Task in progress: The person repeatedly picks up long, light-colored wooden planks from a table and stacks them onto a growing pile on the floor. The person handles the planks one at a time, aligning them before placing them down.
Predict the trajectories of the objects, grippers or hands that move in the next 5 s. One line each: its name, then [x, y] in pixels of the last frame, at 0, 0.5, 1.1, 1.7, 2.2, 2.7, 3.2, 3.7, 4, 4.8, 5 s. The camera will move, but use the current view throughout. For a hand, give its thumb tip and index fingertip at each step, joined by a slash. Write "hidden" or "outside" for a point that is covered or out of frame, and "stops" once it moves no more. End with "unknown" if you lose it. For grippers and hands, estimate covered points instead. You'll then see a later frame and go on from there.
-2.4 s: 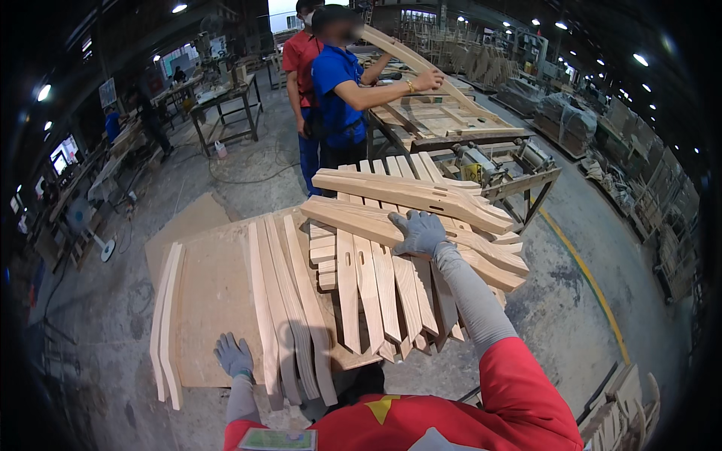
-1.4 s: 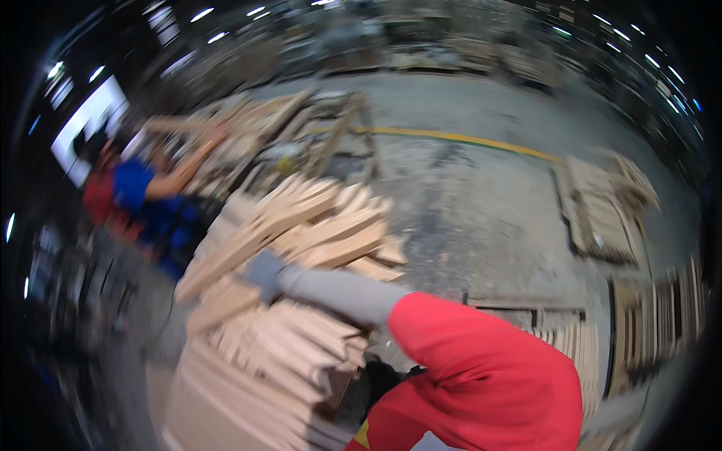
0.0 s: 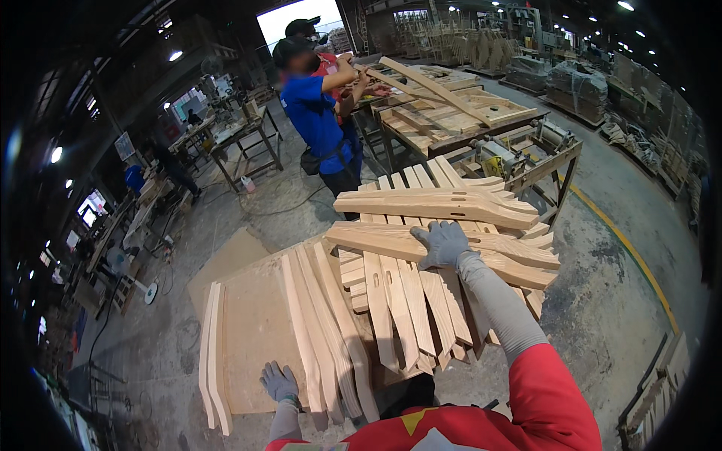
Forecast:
bunch of curved slotted wooden planks: [437, 204] [437, 204] [437, 204] [437, 204] [437, 204] [432, 203] [422, 203] [413, 193] [416, 188] [405, 182] [405, 182]
bunch of curved slotted wooden planks: [432, 245] [432, 245] [432, 245] [432, 245] [432, 245] [432, 245] [432, 245] [432, 245] [432, 245] [420, 234] [409, 214]
right hand: [422, 268]/[416, 233] [424, 267]/[418, 231] [424, 267]/[417, 231] [423, 266]/[417, 230] [426, 264]/[420, 228] [428, 228]/[432, 195] [449, 220]/[433, 188] [430, 182]/[417, 170] [433, 183]/[424, 172] [464, 260]/[450, 220] [457, 227]/[439, 190]

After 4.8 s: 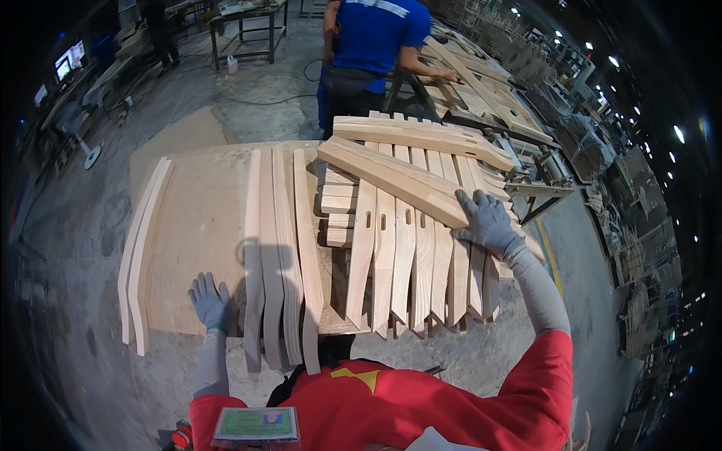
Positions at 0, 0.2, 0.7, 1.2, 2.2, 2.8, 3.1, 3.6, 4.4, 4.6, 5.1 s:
bunch of curved slotted wooden planks: [420, 188] [415, 164] [416, 146] [414, 152] stops
left hand: [222, 285]/[207, 274] [221, 286]/[205, 275] [228, 282]/[211, 271] [227, 287]/[209, 273] [247, 306]/[247, 277] [247, 281]/[251, 258] [251, 283]/[255, 259] [254, 405]/[262, 390] outside outside outside/[317, 446]
right hand: [457, 236]/[461, 192] [461, 201]/[459, 158] [459, 176]/[449, 149] [452, 164]/[446, 147] [305, 427]/[317, 423] outside outside outside outside outside outside

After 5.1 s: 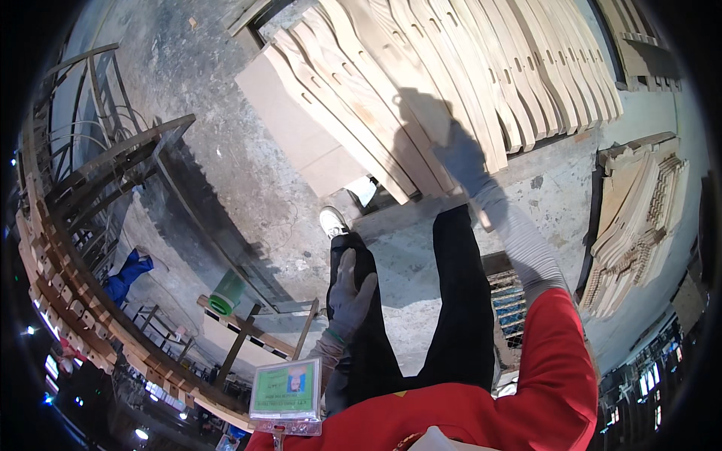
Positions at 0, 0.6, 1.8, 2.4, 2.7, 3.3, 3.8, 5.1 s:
bunch of three curved pale wooden planks: [426, 96] [400, 88] [397, 105] [359, 155] [377, 182] [428, 347] [298, 418] [221, 393]
left hand: [373, 277]/[352, 252] [293, 289]/[281, 275] [286, 284]/[275, 275] [373, 229]/[364, 205] [397, 259]/[410, 231] [466, 380]/[419, 412] [314, 448]/[254, 448] [207, 433]/[224, 431]
right hand: [433, 142]/[446, 121] [359, 119]/[367, 92] [403, 174]/[417, 138] [386, 240]/[405, 184] [406, 281]/[420, 228] [359, 352]/[365, 344] [284, 382]/[290, 368] [241, 399]/[237, 387]

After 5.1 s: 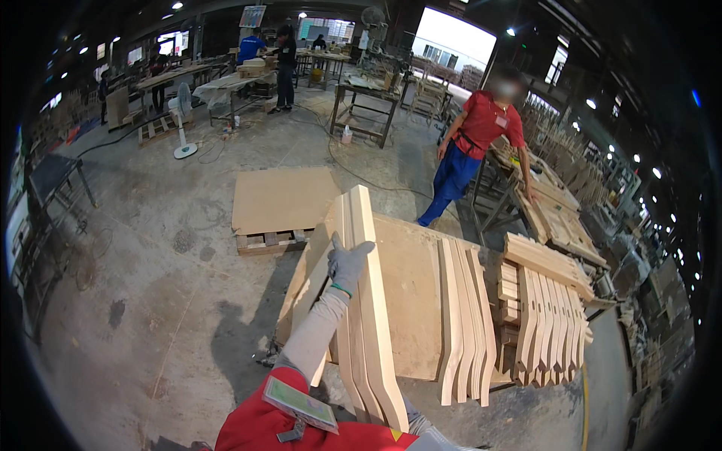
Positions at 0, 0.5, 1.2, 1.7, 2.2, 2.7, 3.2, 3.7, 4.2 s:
bunch of three curved pale wooden planks: [363, 304] [389, 324] [392, 327] [383, 329] [371, 302] stops
left hand: [374, 246]/[333, 234] [404, 278]/[379, 259] [388, 382]/[388, 358] [370, 432]/[370, 419] [345, 392]/[342, 371] [328, 381]/[331, 379] [345, 395]/[344, 400] [350, 388]/[345, 380] [393, 389]/[388, 370]
right hand: [367, 375]/[368, 367] [389, 414]/[386, 396] [402, 412]/[406, 390] [382, 411]/[390, 393] [367, 377]/[377, 362] [409, 410]/[405, 399] [460, 426]/[461, 414] [440, 402]/[445, 385] [424, 402]/[442, 378]

